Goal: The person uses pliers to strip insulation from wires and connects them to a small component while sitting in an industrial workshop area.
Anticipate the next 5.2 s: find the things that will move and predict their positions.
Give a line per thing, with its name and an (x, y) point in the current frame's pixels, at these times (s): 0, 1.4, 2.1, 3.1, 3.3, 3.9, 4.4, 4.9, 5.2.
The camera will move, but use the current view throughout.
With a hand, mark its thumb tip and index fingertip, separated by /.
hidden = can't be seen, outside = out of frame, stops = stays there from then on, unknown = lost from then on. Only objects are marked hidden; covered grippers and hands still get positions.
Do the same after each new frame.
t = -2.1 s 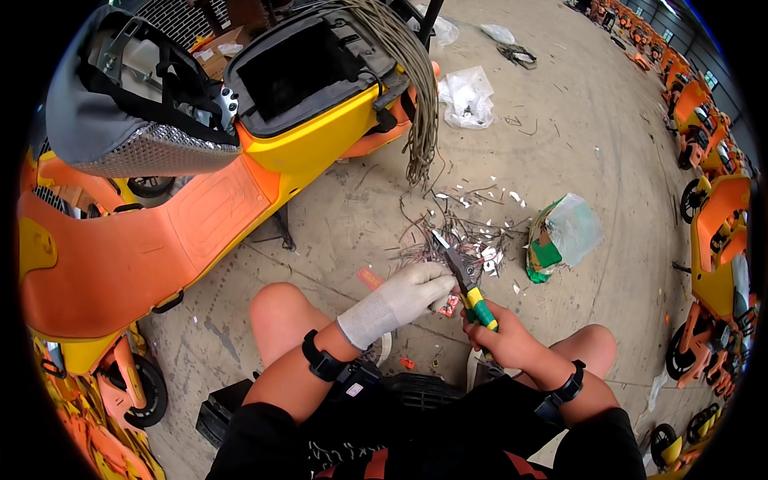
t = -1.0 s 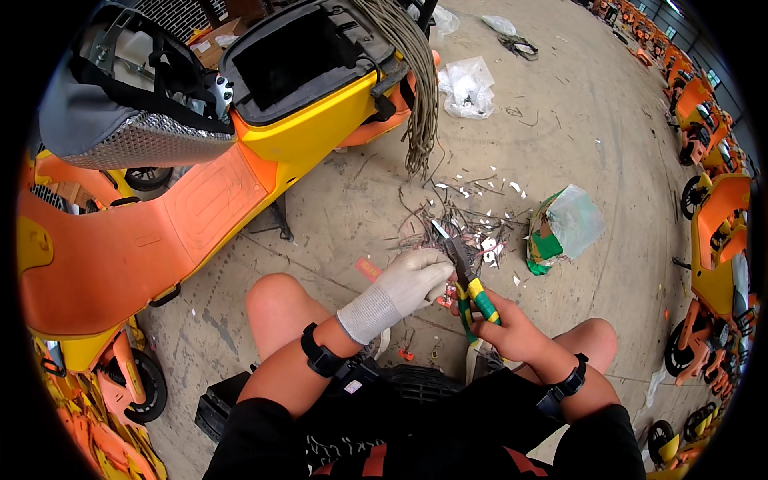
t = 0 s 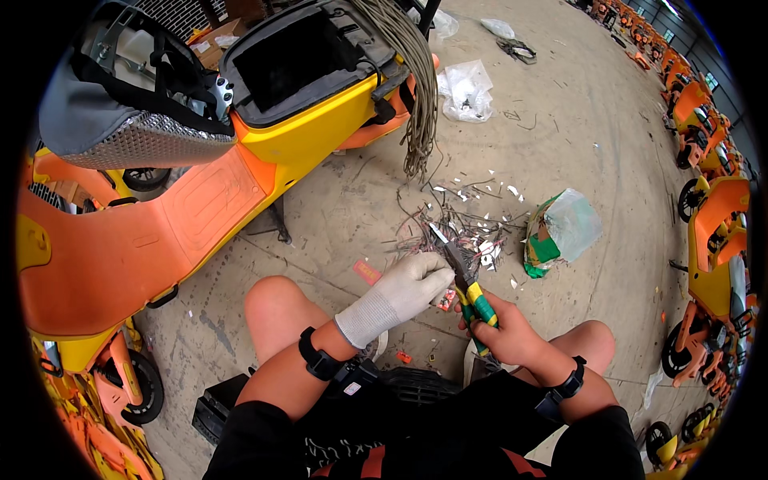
green and yellow handled pliers: (469, 289) (470, 291) (472, 289) (474, 299) (474, 303) (478, 283) (482, 288) (478, 301) (483, 280)
short dark wire piece: (455, 272) (442, 252) (443, 253) (442, 254) (441, 255) (443, 251) stops
left hand: (450, 274)/(446, 286) (436, 258)/(440, 271) (437, 260)/(435, 262) (439, 258)/(437, 259) (439, 263)/(436, 261) (437, 250)/(439, 261) (442, 254)/(441, 266) (442, 258)/(441, 257) (444, 251)/(442, 254)
right hand: (475, 330)/(458, 305) (476, 336)/(462, 290) (480, 330)/(468, 282) (489, 341)/(464, 318) (491, 346)/(462, 323) (482, 318)/(481, 267) (489, 323)/(477, 290) (490, 340)/(465, 320) (488, 320)/(477, 281)

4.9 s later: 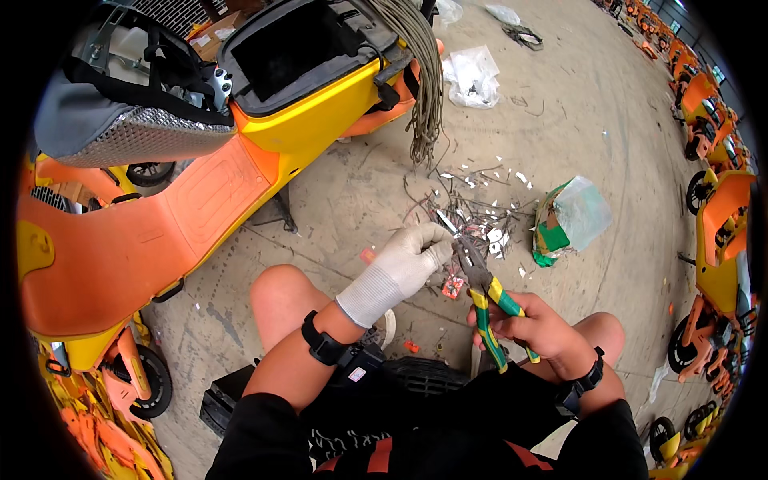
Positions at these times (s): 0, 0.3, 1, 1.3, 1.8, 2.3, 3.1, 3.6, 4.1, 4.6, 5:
green and yellow handled pliers: (486, 290) (491, 269) (492, 273) (493, 272) (492, 280) (488, 280) (493, 273) (493, 276) (492, 276) (493, 276) (491, 287)
right hand: (498, 331)/(473, 310) (496, 310)/(485, 270) (499, 305)/(498, 253) (498, 304)/(498, 252) (504, 318)/(483, 292) (497, 324)/(475, 295) (497, 305)/(496, 256) (497, 307)/(495, 257) (496, 309)/(493, 260) (500, 306)/(492, 262) (504, 324)/(482, 295)

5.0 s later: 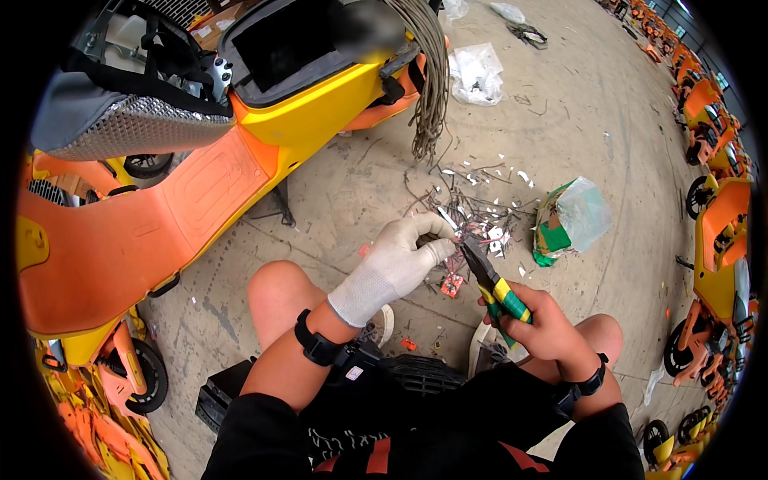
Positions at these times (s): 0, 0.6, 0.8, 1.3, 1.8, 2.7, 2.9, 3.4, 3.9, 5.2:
green and yellow handled pliers: (494, 288) (491, 293) (488, 294) (480, 274) (537, 274) (499, 298) (499, 293) (501, 299) (512, 295) (488, 306)
short dark wire piece: (454, 240) (456, 241) (455, 241) (442, 206) (459, 235) (475, 281) (476, 279) (476, 290) (486, 300) (466, 286)
left hand: (450, 246)/(447, 243) (451, 244)/(452, 245) (450, 246)/(448, 245) (437, 210)/(436, 206) (456, 242)/(456, 242) (466, 284)/(459, 284) (465, 289)/(463, 281) (468, 295)/(467, 288) (476, 301)/(478, 294) (460, 286)/(455, 289)
right hand: (507, 326)/(485, 296) (504, 334)/(478, 307) (501, 336)/(473, 307) (489, 302)/(484, 263) (514, 287)/(526, 267) (497, 300)/(487, 284) (497, 300)/(485, 284) (481, 301)/(487, 285) (484, 308)/(490, 301) (487, 302)/(477, 291)

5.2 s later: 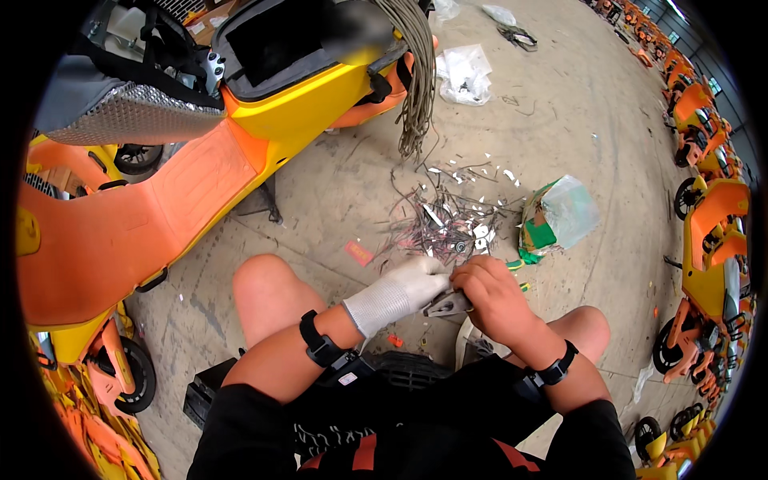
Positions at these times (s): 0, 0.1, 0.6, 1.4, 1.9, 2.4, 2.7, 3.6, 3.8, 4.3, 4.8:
green and yellow handled pliers: (472, 299) (471, 295) (478, 299) (484, 300) (484, 303) (490, 303) (486, 300) (475, 305) (475, 307) (483, 307) (493, 314)
short dark wire piece: (450, 280) (450, 280) (457, 288) (458, 290) (460, 292) (469, 305) (462, 301) (454, 292) (453, 294) (458, 308) (469, 327)
left hand: (444, 279)/(439, 283) (451, 290)/(449, 283) (450, 292)/(445, 287) (452, 294)/(449, 302) (454, 294)/(456, 293) (454, 306)/(460, 301) (449, 301)/(453, 295) (451, 298)/(440, 297) (451, 299)/(439, 304) (452, 307)/(446, 301) (453, 332)/(458, 326)
right hand: (471, 294)/(460, 283) (469, 294)/(458, 282) (480, 303)/(464, 289) (484, 307)/(467, 289) (482, 306)/(470, 292) (469, 305)/(471, 318) (466, 301)/(465, 310) (474, 304)/(460, 293) (473, 307)/(460, 296) (466, 315)/(466, 301) (469, 334)/(473, 328)

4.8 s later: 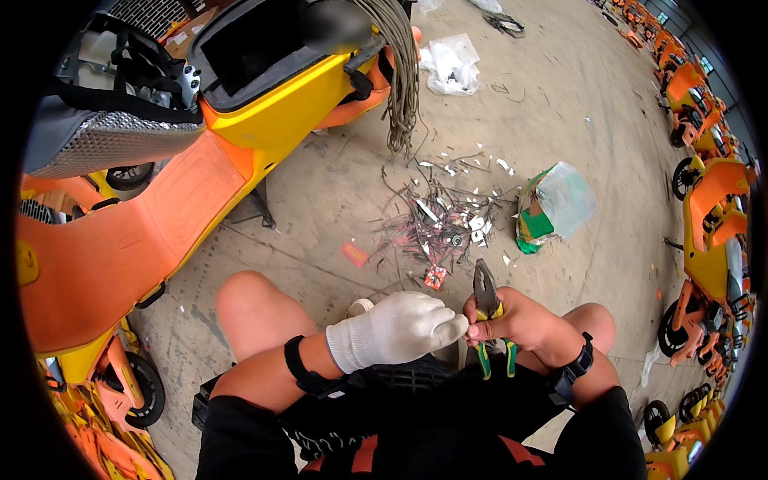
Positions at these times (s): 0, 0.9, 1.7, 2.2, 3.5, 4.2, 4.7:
green and yellow handled pliers: (490, 313) (482, 312) (486, 312) (490, 316) (519, 257) (518, 259) (500, 278)
short dark wire piece: (466, 328) (457, 322) (454, 319) (455, 324) (402, 225) (416, 244) (420, 247)
left hand: (449, 333)/(454, 327) (443, 325)/(451, 316) (445, 320)/(446, 314) (438, 327)/(445, 322) (390, 239)/(394, 233) (408, 252)/(413, 248) (415, 256)/(423, 257)
right hand: (466, 334)/(470, 328) (459, 328)/(461, 321) (456, 323)/(463, 318) (461, 331)/(474, 324) (502, 249)/(505, 246) (496, 261)/(501, 248) (476, 274)/(480, 277)

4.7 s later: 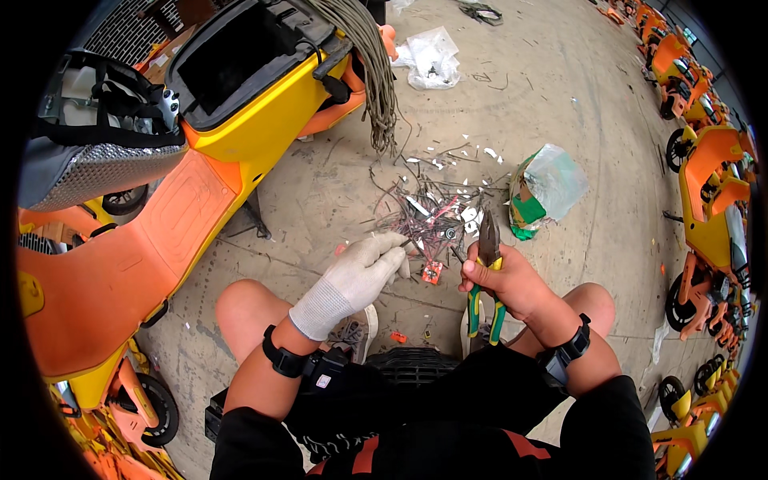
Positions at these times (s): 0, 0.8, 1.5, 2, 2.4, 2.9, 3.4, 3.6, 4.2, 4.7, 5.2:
green and yellow handled pliers: (488, 266) (474, 276) (453, 289) stops
short dark wire piece: (406, 242) (401, 236) (423, 251) (436, 269) (436, 272) (436, 277) stops
left hand: (400, 252)/(409, 252) (394, 247)/(401, 237) (414, 261)/(419, 256) (429, 276)/(428, 280) (432, 279)/(427, 284) (437, 284)/(430, 298) (437, 282)/(430, 293) (437, 283)/(430, 293) (433, 284)/(428, 294) stops
right hand: (463, 264)/(469, 267) (460, 286)/(454, 268) (438, 301)/(435, 267) (441, 299)/(442, 263) (440, 297)/(439, 262) (438, 297)/(439, 269) (437, 292)/(447, 280) (436, 291)/(447, 282) stops

